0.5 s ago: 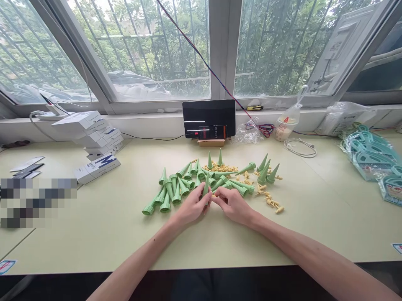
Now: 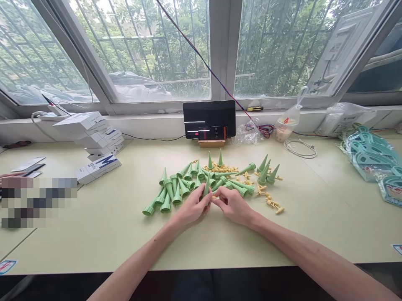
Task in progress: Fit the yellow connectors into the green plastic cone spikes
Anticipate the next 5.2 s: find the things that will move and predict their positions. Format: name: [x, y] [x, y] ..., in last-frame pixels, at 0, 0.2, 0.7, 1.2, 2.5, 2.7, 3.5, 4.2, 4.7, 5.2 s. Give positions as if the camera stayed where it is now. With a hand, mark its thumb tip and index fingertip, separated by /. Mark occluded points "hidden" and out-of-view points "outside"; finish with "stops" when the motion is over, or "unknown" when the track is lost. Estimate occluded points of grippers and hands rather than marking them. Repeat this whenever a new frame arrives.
right hand: [213, 199]/[216, 201] [213, 198]/[217, 203] [213, 199]/[220, 206] [213, 199]/[214, 201] [213, 199]/[215, 206] [213, 199]/[213, 201] [213, 198]/[218, 206] [213, 198]/[221, 207] [213, 197]/[218, 208] [219, 186]/[218, 194]

